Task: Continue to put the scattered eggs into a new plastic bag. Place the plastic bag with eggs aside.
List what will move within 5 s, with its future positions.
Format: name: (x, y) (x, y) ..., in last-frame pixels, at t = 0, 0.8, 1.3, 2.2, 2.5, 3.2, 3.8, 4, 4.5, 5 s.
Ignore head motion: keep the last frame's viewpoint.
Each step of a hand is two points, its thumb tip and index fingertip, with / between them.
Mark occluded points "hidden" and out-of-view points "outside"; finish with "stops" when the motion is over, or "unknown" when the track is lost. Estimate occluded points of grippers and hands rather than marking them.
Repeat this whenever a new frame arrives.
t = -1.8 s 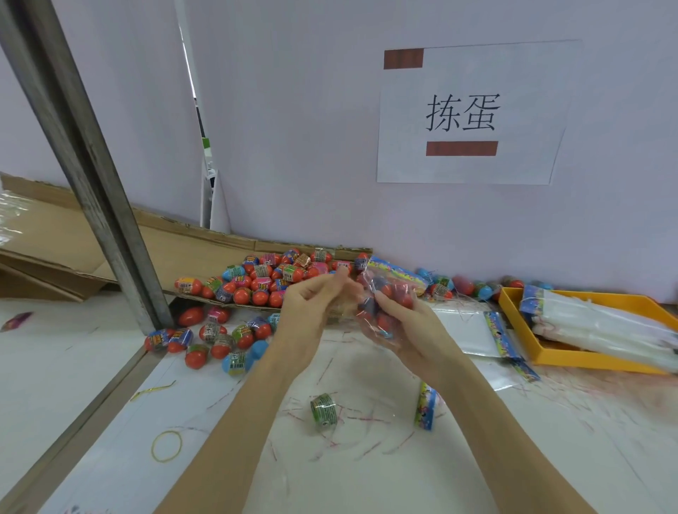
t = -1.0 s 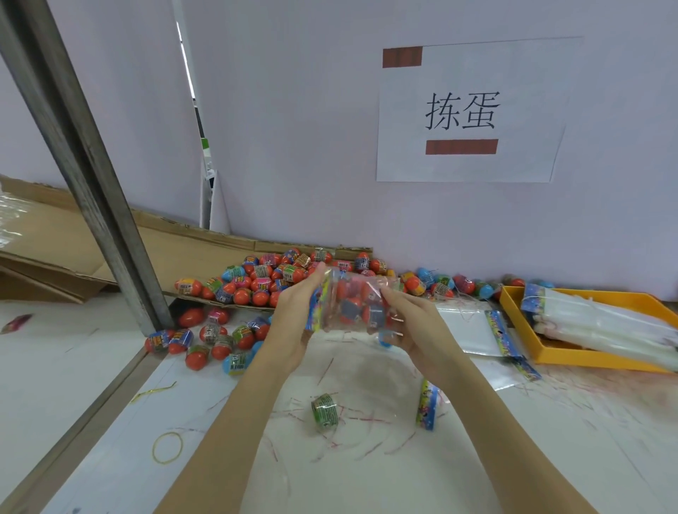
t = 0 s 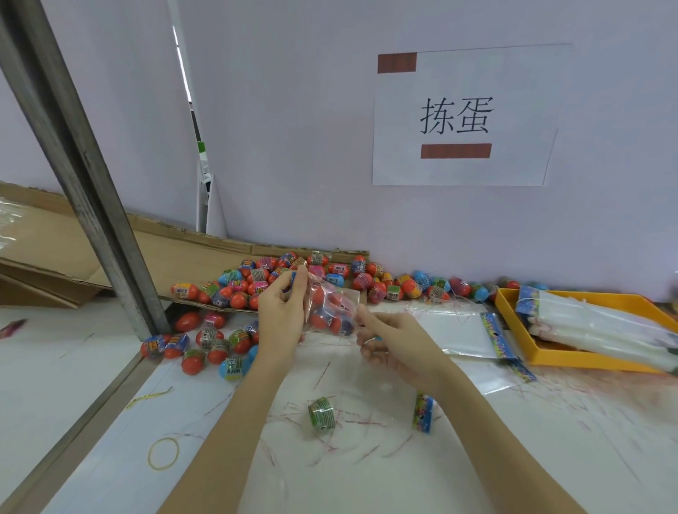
clear plastic bag with blue header: (432, 414) (432, 414) (372, 326) (349, 318) (345, 327) (355, 302) (347, 299) (347, 303) (353, 293) (338, 302)
left hand: (302, 268)/(314, 290) (378, 358)/(382, 338) (365, 327)/(361, 332) (352, 293)/(339, 310) (364, 303)/(347, 315) (350, 312)/(338, 276) (346, 305)/(336, 281) (353, 303)/(343, 291) (344, 292)/(333, 271) (334, 301)/(332, 295)
right hand: (356, 306)/(349, 325) (455, 267)/(435, 260) (366, 309)/(361, 307) (374, 296)/(384, 280) (367, 302)/(364, 289) (386, 286)/(387, 278) (377, 304)/(368, 300) (372, 300)/(362, 296) (385, 293)/(373, 280) (354, 308)/(344, 295)

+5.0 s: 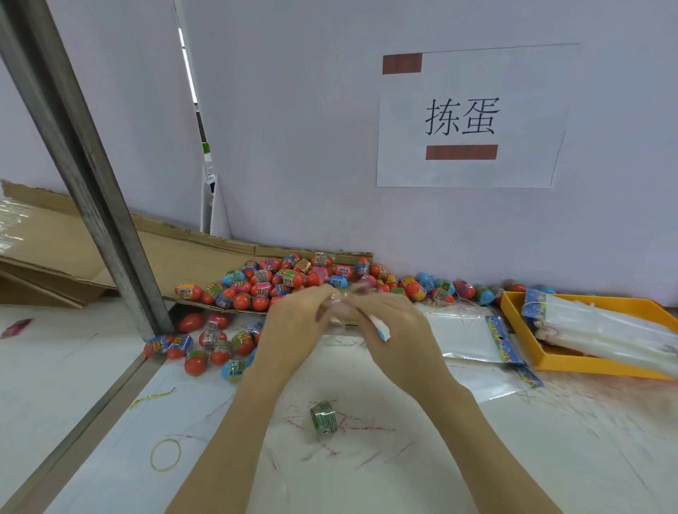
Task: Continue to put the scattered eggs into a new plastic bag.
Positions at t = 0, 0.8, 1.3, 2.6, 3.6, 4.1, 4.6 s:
clear plastic bag with blue header: (341, 306) (292, 290) (319, 295) (333, 344) (285, 287) (242, 286) (275, 289)
pink toy egg: hidden hidden (373, 287) hidden (284, 288) hidden hidden
blue toy egg: (277, 326) (277, 326) (277, 326) (277, 326) (277, 326) (277, 326) (302, 335)
left hand: (338, 303)/(335, 297) (310, 279)/(290, 280) (326, 294)/(313, 289) (340, 317)/(346, 306) (307, 282)/(294, 293) (251, 292)/(226, 282) (284, 295)/(273, 285)
right hand: (358, 311)/(347, 297) (320, 323)/(314, 312) (367, 288)/(367, 283) (331, 310)/(326, 309) (340, 301)/(336, 278) (288, 344)/(277, 322) (300, 338)/(300, 322)

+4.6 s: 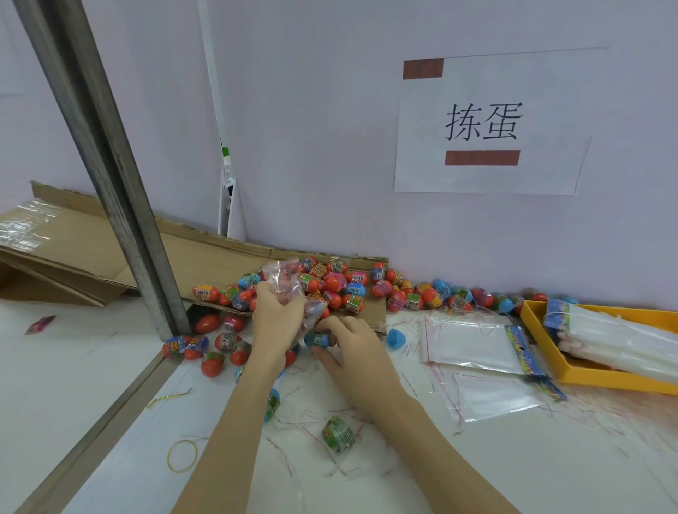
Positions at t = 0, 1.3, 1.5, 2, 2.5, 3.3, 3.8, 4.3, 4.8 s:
clear plastic bag with blue header: (291, 293) (343, 309) (345, 322) (336, 342) (349, 302) (347, 297) (348, 291) (343, 291) (343, 308)
blue toy egg: (319, 339) (361, 293) (357, 306) (352, 324) (379, 287) (354, 301) (356, 303) (341, 306) (345, 320)
left hand: (300, 298)/(289, 288) (363, 314)/(361, 301) (368, 318)/(362, 301) (354, 290)/(350, 310) (346, 291)/(358, 286) (350, 283)/(363, 288) (371, 296)/(359, 282) (348, 285)/(346, 279) (341, 275)/(343, 295)
right hand: (316, 343)/(316, 327) (362, 305)/(364, 282) (363, 308)/(363, 295) (362, 306)/(346, 305) (383, 288)/(385, 279) (365, 297)/(361, 285) (378, 293)/(373, 285) (375, 292)/(367, 289) (370, 294)/(360, 291)

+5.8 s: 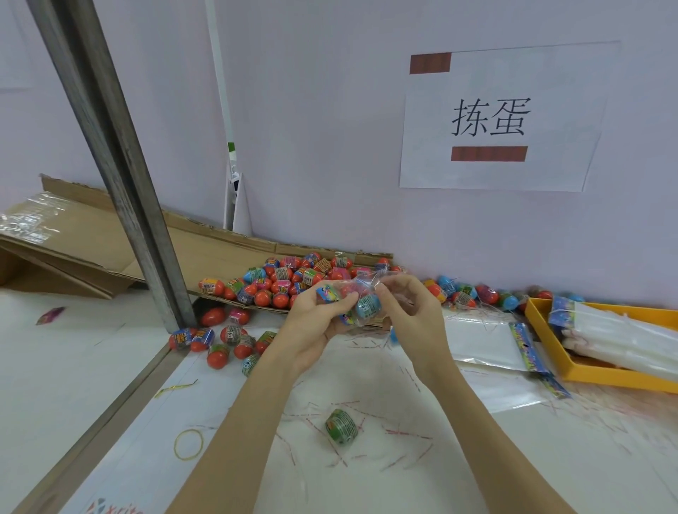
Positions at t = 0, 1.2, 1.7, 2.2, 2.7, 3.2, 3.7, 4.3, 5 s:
clear plastic bag with blue header: (356, 298) (359, 304) (258, 263) (264, 259) (348, 287) (352, 288) (311, 293) (333, 297) (342, 296)
pink toy egg: hidden (347, 315) (261, 280) (267, 283) (331, 302) hidden hidden hidden hidden
blue toy egg: (366, 307) (360, 286) (275, 265) (284, 271) (348, 297) (334, 299) (321, 301) (344, 310) (349, 311)
red toy egg with blue wrapper: (285, 341) (285, 341) (285, 341) (311, 345) (374, 273) (344, 296) (295, 285) (318, 291) (326, 291)
red toy egg with blue wrapper: hidden hidden hidden hidden hidden hidden hidden (363, 312) (399, 279)
left hand: (359, 299)/(356, 289) (377, 324)/(365, 273) (291, 258)/(266, 255) (291, 265)/(273, 270) (355, 311)/(338, 291) (358, 298)/(349, 286) (308, 269)/(302, 296) (335, 275)/(323, 277) (354, 286)/(344, 286)
right hand: (380, 287)/(378, 284) (365, 302)/(356, 297) (328, 337)/(310, 334) (308, 349)/(305, 336) (382, 287)/(380, 265) (364, 295)/(352, 281) (348, 323)/(340, 295) (364, 332)/(353, 299) (392, 287)/(398, 269)

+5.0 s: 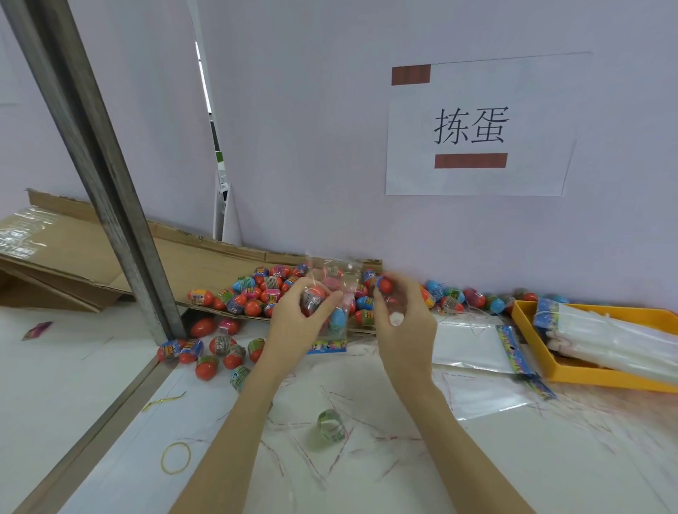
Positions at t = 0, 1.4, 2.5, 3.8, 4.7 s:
clear plastic bag with blue header: (329, 304) (341, 321) (359, 335) (359, 348) (308, 318)
pink toy egg: hidden (329, 338) (352, 356) (354, 361) hidden
blue toy egg: (337, 319) (347, 345) (376, 352) (375, 360) (316, 335)
red toy egg with blue wrapper: (312, 300) (336, 320) (348, 334) (350, 341) hidden
red toy egg with blue wrapper: (386, 285) (354, 316) (366, 320) hidden (315, 311)
left hand: (341, 293)/(331, 294) (340, 291)/(341, 303) (332, 293)/(342, 297) (345, 304)/(355, 293) (280, 278)/(291, 279)
right hand: (378, 293)/(384, 276) (367, 299)/(358, 284) (384, 296)/(381, 297) (360, 308)/(361, 297) (408, 320)/(411, 319)

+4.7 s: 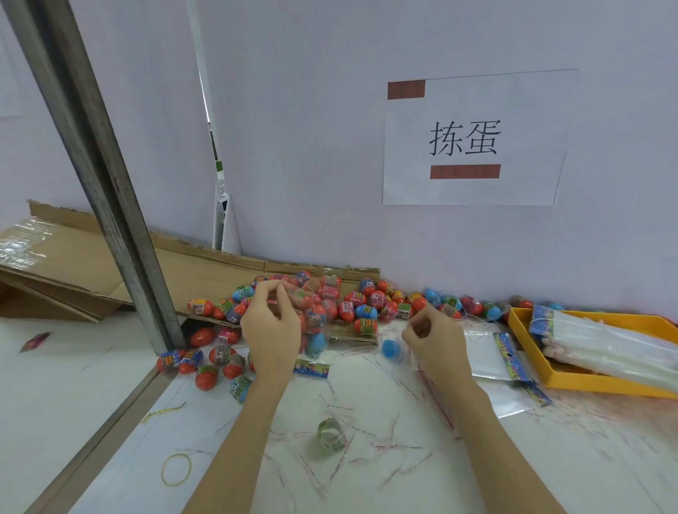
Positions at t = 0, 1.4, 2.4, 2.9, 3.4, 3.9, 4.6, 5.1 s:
clear plastic bag with blue header: (307, 326) (360, 340) (358, 352) (358, 353) (359, 350) (353, 327) (363, 320) (354, 325)
blue toy egg: (316, 343) (374, 355) (373, 366) (373, 366) (373, 362) (363, 311) (362, 306) (357, 310)
red toy egg with blue wrapper: (315, 320) (367, 330) (368, 339) (369, 340) (368, 339) hidden hidden hidden
left hand: (280, 287)/(290, 288) (333, 315)/(337, 307) (330, 322)/(337, 312) (324, 317)/(336, 313) (335, 325)/(336, 310) (326, 299)/(328, 297) (336, 296)/(339, 299) (324, 294)/(336, 304)
right hand: (406, 328)/(409, 327) (387, 309)/(385, 305) (392, 320)/(385, 315) (403, 323)/(387, 317) (384, 321)/(387, 303) (374, 305)/(370, 305) (390, 291)/(382, 301) (384, 294)/(385, 321)

